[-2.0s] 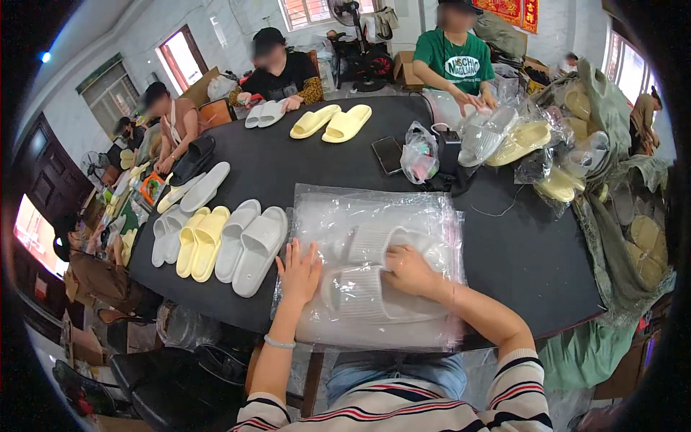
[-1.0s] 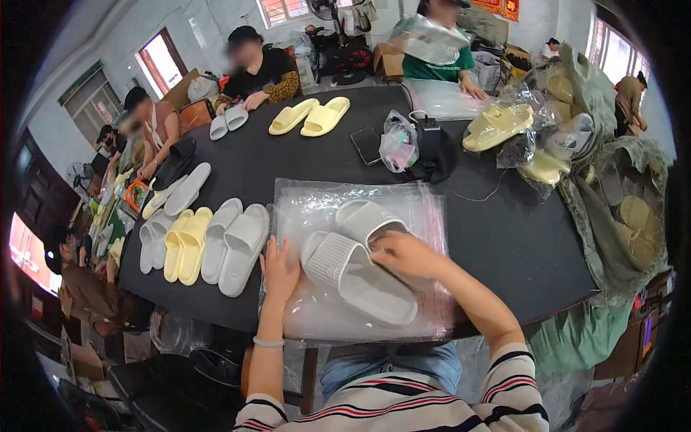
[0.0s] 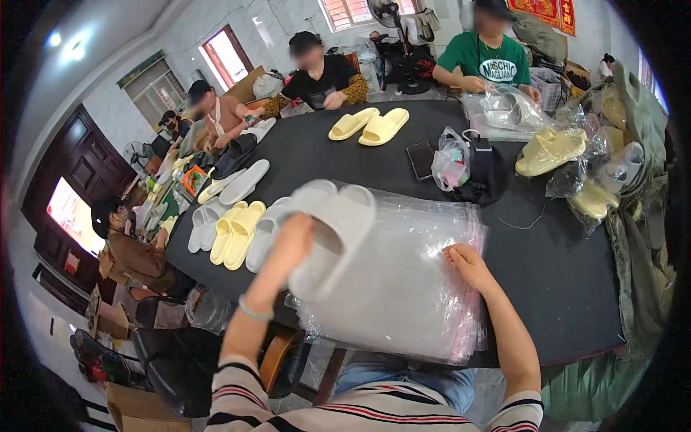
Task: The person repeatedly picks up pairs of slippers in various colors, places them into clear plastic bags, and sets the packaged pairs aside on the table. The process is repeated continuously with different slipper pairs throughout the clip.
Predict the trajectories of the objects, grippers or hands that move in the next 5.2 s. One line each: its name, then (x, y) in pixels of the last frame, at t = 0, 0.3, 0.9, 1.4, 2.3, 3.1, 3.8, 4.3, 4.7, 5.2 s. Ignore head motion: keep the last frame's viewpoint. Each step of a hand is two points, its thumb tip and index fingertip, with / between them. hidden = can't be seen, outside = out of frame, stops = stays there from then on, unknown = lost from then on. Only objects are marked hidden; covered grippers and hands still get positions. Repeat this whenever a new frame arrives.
pair of gray slippers: (329, 235) (253, 178) (260, 178) stops
pair of yellow slippers: (593, 200) (593, 200) (593, 200) (593, 200) (594, 239) (414, 283) (417, 284) (398, 273) (422, 279) (584, 231)
stack of clear plastic bags: (387, 275) (387, 275) (398, 274) stops
clear plastic bag: (591, 202) (591, 202) (591, 202) (591, 202) (583, 237) (430, 288) (435, 288) (421, 272) (414, 275) (415, 278)
left hand: (311, 230)/(312, 226) (278, 176)/(277, 167) (318, 272)/(310, 251) (333, 280)/(318, 249) (365, 292)/(361, 264) (339, 265)/(346, 254) (369, 260)/(373, 245) (352, 257)/(350, 237) (363, 268)/(360, 248) (377, 279)/(358, 246)
right hand: (451, 252)/(446, 253) (449, 255)/(446, 252) (482, 243)/(491, 230) (482, 258)/(491, 237) (622, 235)/(624, 223) (477, 275)/(482, 269) (513, 262)/(486, 263) (420, 292)/(421, 260) (418, 282)/(429, 270) (586, 247)/(578, 239)

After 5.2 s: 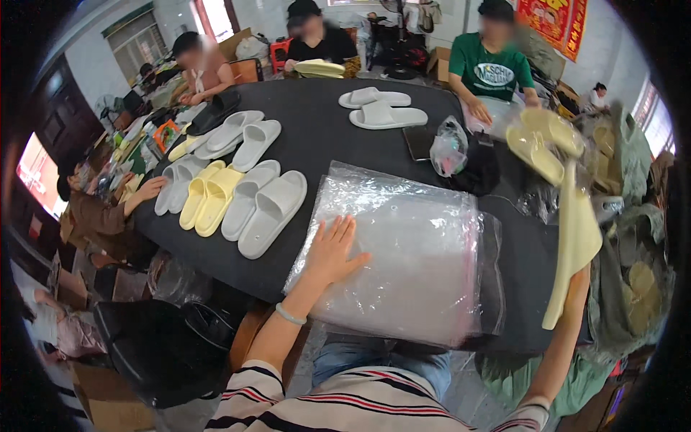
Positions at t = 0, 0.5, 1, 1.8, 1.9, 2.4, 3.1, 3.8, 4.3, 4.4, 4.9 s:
pair of yellow slippers: (574, 238) (404, 250) (401, 252) (323, 229) (321, 233) (243, 204) (227, 203) stops
clear plastic bag: hidden hidden hidden hidden hidden (291, 237) (280, 237) (317, 217) (382, 247) (387, 247) (390, 256)
pair of gray slippers: (263, 206) (263, 206) (263, 206) (263, 206) (263, 206) (202, 190) (188, 188) stops
pair of yellow slippers: (211, 197) (211, 197) (211, 197) (211, 197) (211, 197) (168, 190) (159, 190) stops
left hand: (369, 256)/(352, 220) (351, 249)/(348, 218) (415, 260)/(408, 245) (312, 233)/(317, 226) (310, 235)/(315, 228) (241, 203)/(243, 201) (225, 210)/(223, 194) (223, 205)/(225, 192) (308, 226)/(308, 206) (337, 222)/(333, 203) (353, 184)/(356, 187)
right hand: (574, 252)/(566, 244) (416, 256)/(416, 251) (450, 264)/(448, 241) (458, 282)/(454, 258) (459, 281)/(454, 258) (458, 281)/(453, 258) (425, 288)/(405, 256) (382, 230)/(369, 220) (488, 282)/(481, 277) (487, 282)/(481, 278) (469, 288)/(459, 283)

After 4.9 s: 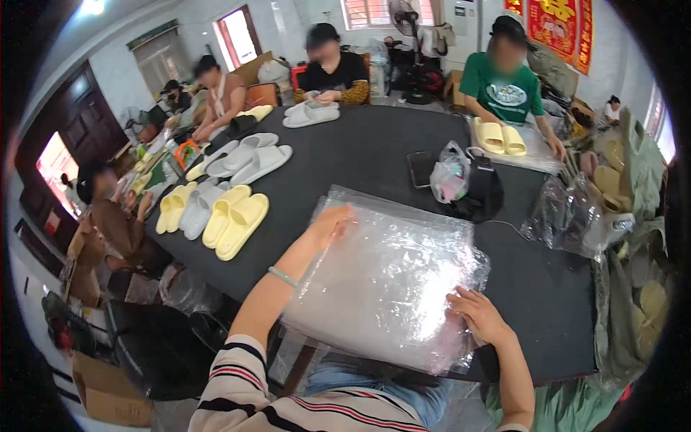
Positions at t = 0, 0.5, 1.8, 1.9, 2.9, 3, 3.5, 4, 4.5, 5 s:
left hand: (351, 210)/(355, 213) (357, 209)/(360, 210) (312, 236)/(309, 224) (314, 246)/(309, 229) (322, 350)/(343, 314) (323, 346)/(339, 306) (330, 356)/(346, 309) (326, 356)/(345, 310) (333, 354)/(349, 312) (344, 363)/(366, 317)
right hand: (463, 315)/(452, 310) (465, 314)/(457, 312) (482, 282)/(487, 266) (473, 288)/(482, 266) (364, 223)/(374, 222) (365, 210)/(375, 206) (375, 208)/(381, 203) (414, 234)/(417, 227) (369, 261)/(368, 235) (402, 231)/(412, 222)

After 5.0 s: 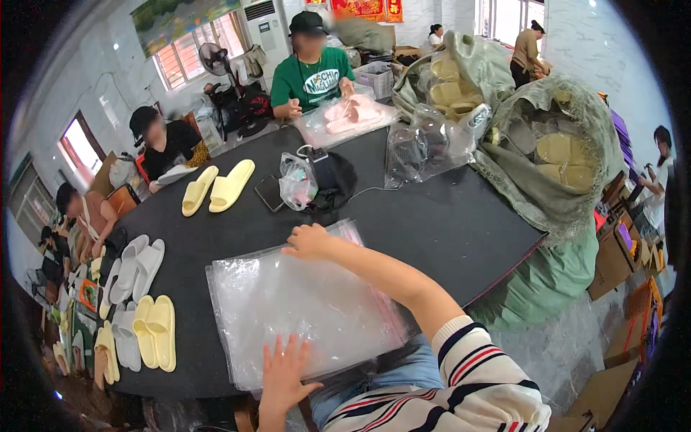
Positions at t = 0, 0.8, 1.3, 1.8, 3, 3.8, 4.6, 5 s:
pair of black slippers: (423, 149) (424, 152) (417, 190) (348, 245) (364, 266) (340, 287) (351, 290) (380, 279)
clear plastic bag: (428, 151) (427, 151) (423, 189) (351, 244) (316, 279) (317, 285) (305, 307) (310, 304)
left hand: (321, 388)/(303, 342) (331, 380)/(311, 339) (334, 388)/(309, 337) (294, 345)/(270, 315) (229, 313)/(209, 298) (231, 312)/(231, 300) (235, 332)/(226, 326) (267, 322)/(250, 298)
right hand: (283, 255)/(288, 242) (455, 175)/(452, 169) (454, 184)/(455, 186) (366, 234)/(357, 226) (408, 239)/(387, 225) (363, 281)/(339, 280) (374, 287)/(353, 282) (400, 276)/(386, 262)

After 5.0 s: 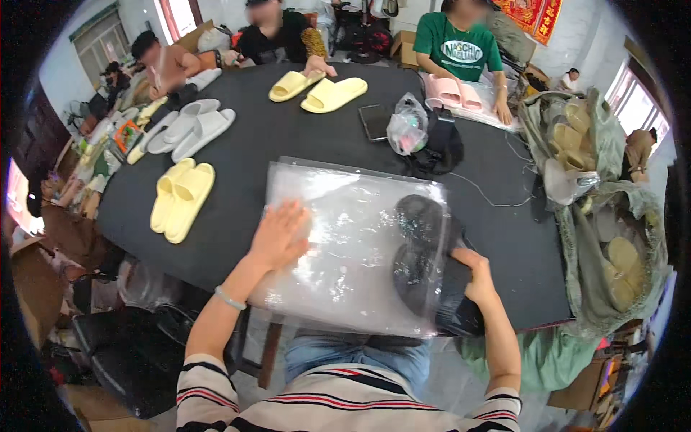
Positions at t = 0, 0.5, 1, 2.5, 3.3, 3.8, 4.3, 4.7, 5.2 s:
pair of yellow slippers: (181, 199) (181, 199) (181, 199) (181, 199) (131, 176) stops
pair of black slippers: (437, 265) (391, 227) (372, 234) (236, 217) (159, 192) stops
clear plastic bag: hidden hidden hidden hidden hidden (626, 279) (626, 279) (626, 279) (616, 264)
left hand: (309, 242)/(305, 210) (310, 246)/(302, 210) (301, 234)/(299, 207) (254, 258)/(240, 231) (165, 218)/(153, 208) (212, 208)/(207, 194) (261, 249)/(254, 219) (253, 244)/(250, 224) (262, 244)/(257, 220)
right hand: (458, 274)/(455, 253) (435, 242)/(432, 205) (429, 208)/(429, 197) (421, 242)/(418, 215) (423, 242)/(419, 217) (453, 216)/(459, 194) (445, 240)/(452, 217) (604, 256)/(620, 249) (594, 272)/(616, 275)

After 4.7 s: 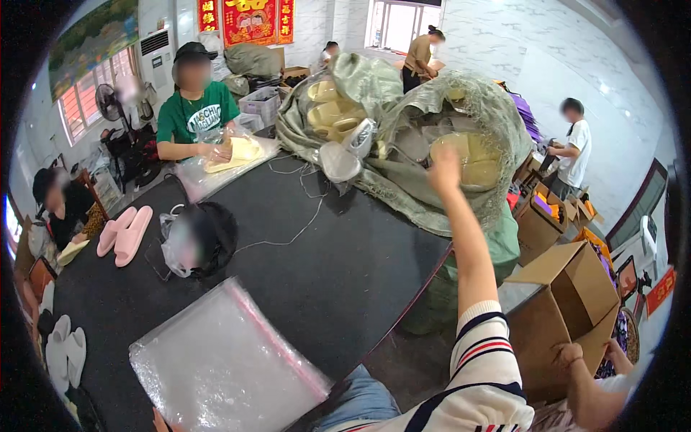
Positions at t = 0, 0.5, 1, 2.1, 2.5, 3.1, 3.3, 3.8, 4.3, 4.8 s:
pair of yellow slippers: (469, 160) (443, 160) (423, 137) (300, 301) (250, 309) (203, 390) (203, 389) (320, 288) stops
clear plastic bag: (469, 160) (443, 160) (429, 137) (308, 294) (247, 309) (209, 388) (212, 388) (223, 377) (216, 384) (212, 385)
left hand: (173, 427)/(157, 415) (173, 424)/(155, 410) (178, 427)/(157, 413) (200, 412)/(175, 388) (204, 409)/(180, 388) (176, 405)/(157, 390) (178, 407)/(161, 392) (177, 408)/(162, 394) (169, 408)/(160, 396) (172, 418)/(158, 402)
right hand: (425, 169)/(434, 148) (431, 184)/(454, 164) (427, 146)/(436, 123) (316, 289)/(292, 279) (265, 274)/(257, 277) (215, 384)/(209, 381) (215, 384)/(208, 380) (332, 279)/(327, 273) (288, 376)/(268, 365) (304, 376)/(288, 366)

